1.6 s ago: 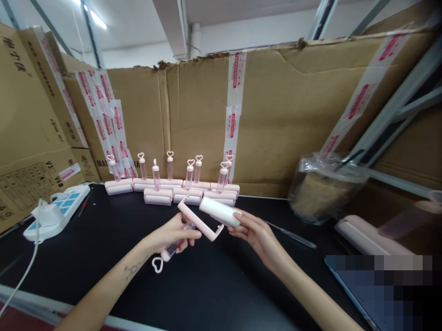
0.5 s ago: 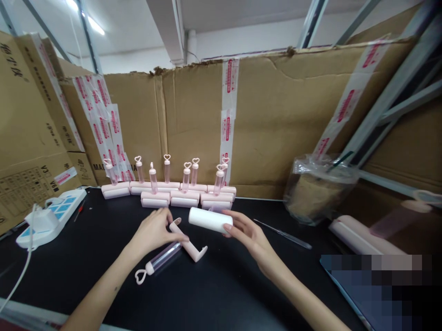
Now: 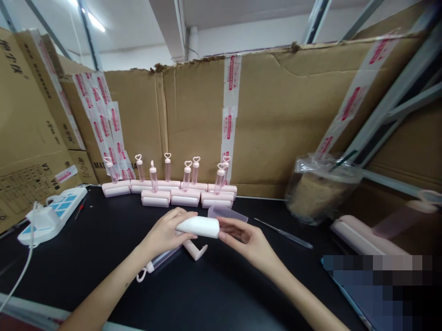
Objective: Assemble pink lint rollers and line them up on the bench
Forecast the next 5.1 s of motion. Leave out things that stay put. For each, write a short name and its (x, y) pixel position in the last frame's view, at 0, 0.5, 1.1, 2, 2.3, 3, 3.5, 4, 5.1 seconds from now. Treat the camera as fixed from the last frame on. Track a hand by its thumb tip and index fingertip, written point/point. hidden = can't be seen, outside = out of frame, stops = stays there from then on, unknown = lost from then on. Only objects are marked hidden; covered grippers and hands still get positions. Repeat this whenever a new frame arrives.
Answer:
pink roller frame: (191, 248) (191, 248) (191, 248) (191, 248) (191, 248) (191, 248) (191, 248) (191, 248) (200, 234)
clear handle with heart loop: (160, 260) (160, 260) (160, 260) (160, 260) (160, 260) (160, 260) (160, 260) (160, 260) (181, 234)
white lint roll: (200, 226) (200, 226) (198, 223) (197, 224) (195, 221) (184, 210) (201, 206) stops
pink round end cap: hidden (224, 228) (260, 238) stops
pink round end cap: hidden hidden hidden hidden (217, 227) (267, 220) (279, 247) (276, 245) (276, 245)
clear-handled screwdriver: (287, 235) (287, 235) (287, 235) (287, 235) (287, 235) (287, 235) (287, 235) (287, 235) (271, 227)
left hand: (195, 235)/(199, 213) (197, 235)/(199, 213) (194, 232)/(195, 210) (203, 234)/(199, 217) (196, 223)/(195, 213) (189, 214)/(181, 199) (205, 213)/(199, 199) (205, 215)/(192, 194) (190, 245)/(195, 231)
right hand: (219, 234)/(215, 219) (224, 230)/(222, 217) (259, 237)/(266, 241) (210, 247)/(212, 217) (212, 237)/(215, 224) (262, 222)/(267, 214) (281, 250)/(278, 247) (281, 250)/(270, 231) (278, 226)/(274, 228)

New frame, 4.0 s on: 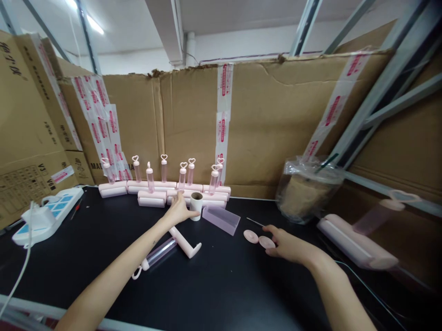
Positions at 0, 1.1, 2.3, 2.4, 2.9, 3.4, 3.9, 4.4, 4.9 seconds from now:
pink roller frame: (182, 241) (192, 228) (190, 235) (189, 236) (194, 242) (195, 245) (195, 246) (195, 245) (196, 241)
clear handle with heart loop: (157, 255) (175, 231) (177, 235) (176, 234) (178, 237) stops
clear-handled screwdriver: (257, 222) (261, 225) (250, 233) (244, 232) (233, 238) (232, 237) stops
left hand: (199, 215)/(188, 194) (184, 242)/(189, 229) (192, 242)/(184, 228) (191, 243)/(188, 223) (193, 249)/(195, 240) (193, 254)/(194, 247) (193, 254)/(193, 247) (194, 252)/(193, 246) (196, 251)/(197, 243)
right hand: (271, 247)/(261, 229) (268, 224)/(265, 227) (231, 228)/(233, 224) (226, 228)/(228, 229) (216, 235)/(219, 236) (216, 234)/(221, 238) (215, 233)/(219, 236) (215, 234)/(219, 238) (218, 231)/(222, 238)

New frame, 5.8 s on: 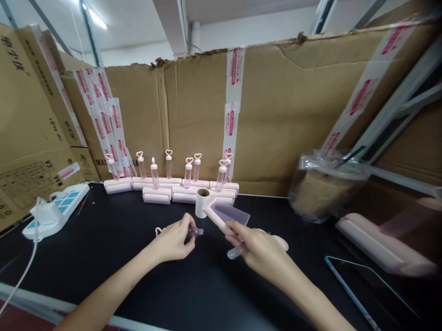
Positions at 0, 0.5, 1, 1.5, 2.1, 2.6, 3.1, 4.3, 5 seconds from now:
pink roller frame: (219, 220) (220, 230) (221, 232) (225, 234) stops
clear handle with heart loop: (189, 233) (200, 235) stops
clear-handled screwdriver: (239, 250) (237, 249) (240, 235) (255, 185) (227, 178) (271, 214) (283, 224) stops
pink roller frame with heart handle: (219, 193) (219, 193) (219, 193) (219, 193) (219, 193) (219, 193) (219, 193) (201, 233) (200, 264)
translucent purple roller cover: hidden hidden hidden hidden hidden hidden hidden (205, 215) (220, 264)
white lint roll: hidden hidden hidden hidden hidden hidden hidden (204, 218) (215, 262)
left hand: (194, 238)/(197, 229) (206, 240)/(210, 232) (202, 241)/(208, 226) (202, 242)/(208, 224) (199, 235)/(206, 221) (198, 234)/(205, 219) (195, 233)/(203, 218) (203, 236)/(210, 241) (200, 268)/(205, 236)
right hand: (232, 235)/(224, 228) (240, 238)/(226, 231) (235, 229)/(224, 221) (243, 185)/(239, 186) (219, 180)/(223, 175) (272, 214)/(269, 215) (245, 190)/(245, 185) (195, 273)/(181, 263) (216, 246)/(213, 231)

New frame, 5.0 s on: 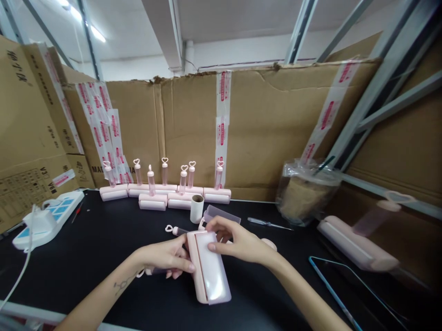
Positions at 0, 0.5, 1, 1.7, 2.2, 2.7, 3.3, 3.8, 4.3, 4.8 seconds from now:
pink roller frame with heart handle: (196, 268) (191, 259) (181, 247) (184, 249) (199, 239) (208, 255) (205, 270) (212, 276) (214, 281) (204, 255)
translucent purple roller cover: (214, 267) (231, 251) (225, 208) (222, 211) stops
white lint roll: (210, 265) (205, 253) (194, 242) (197, 244) (208, 228) (210, 239) (206, 249) (209, 254) (211, 255) (217, 248)
left hand: (196, 270)/(200, 241) (188, 255)/(195, 233) (179, 245)/(185, 231) (183, 248)/(189, 233) (188, 224)/(193, 229) (191, 233)/(187, 235) (187, 249)/(187, 241) (195, 256)/(193, 248) (200, 258)/(195, 252) (200, 238)/(198, 236)
right hand: (210, 249)/(208, 235) (225, 223)/(226, 216) (234, 213)/(245, 208) (230, 219)/(234, 198) (207, 233)/(204, 218) (211, 242)/(204, 232) (203, 260)/(196, 240) (197, 258)/(194, 246) (200, 257)/(195, 249) (206, 225)/(200, 222)

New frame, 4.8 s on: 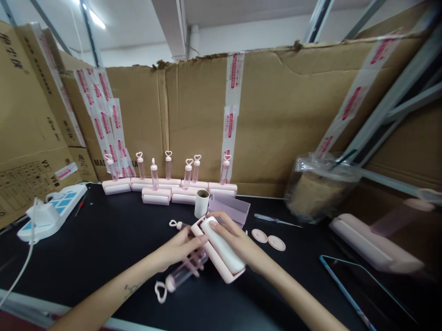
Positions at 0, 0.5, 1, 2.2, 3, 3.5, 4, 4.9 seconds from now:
pink roller frame with heart handle: (211, 254) (210, 251) (204, 241) (190, 271) stops
white lint roll: (224, 246) (226, 246) (239, 227) (223, 248) (196, 215) (201, 219) stops
pink round end cap: hidden hidden hidden hidden hidden (226, 223) (229, 224) (263, 247)
left hand: (206, 234)/(203, 232) (208, 239)/(210, 231) (201, 231)/(202, 235) (203, 231)/(204, 213) (183, 215)/(182, 198) (186, 218)/(187, 203) (187, 219)/(187, 205) (186, 216)/(186, 201)
right hand: (212, 221)/(206, 218) (219, 218)/(214, 216) (247, 202)/(241, 198) (216, 221)/(213, 221) (219, 227)/(222, 214) (224, 231)/(226, 216) (228, 233)/(222, 214) (262, 249)/(261, 252)

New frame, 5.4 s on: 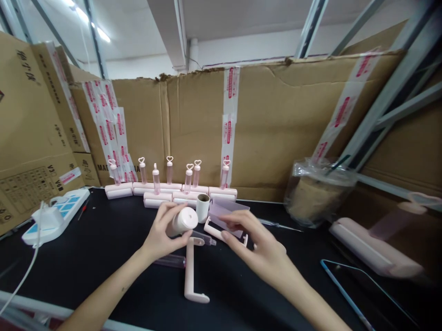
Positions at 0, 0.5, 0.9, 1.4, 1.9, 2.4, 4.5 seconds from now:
white lint roll: (181, 222) (194, 238) (196, 241) (197, 243) (186, 230) (181, 226) (190, 207)
pink round end cap: (189, 218) (206, 238) (208, 241) (209, 244) (239, 228) (285, 261) (286, 259)
left hand: (190, 229)/(187, 204) (196, 246)/(204, 229) (200, 251)/(204, 232) (199, 249)/(206, 234) (193, 238)/(196, 219) (186, 233)/(190, 216) (183, 278)/(182, 260)
right hand: (225, 231)/(218, 218) (210, 245)/(203, 232) (214, 245)/(208, 233) (214, 251)/(208, 240) (243, 236)/(244, 232) (282, 263)/(290, 269) (273, 216)/(268, 215)

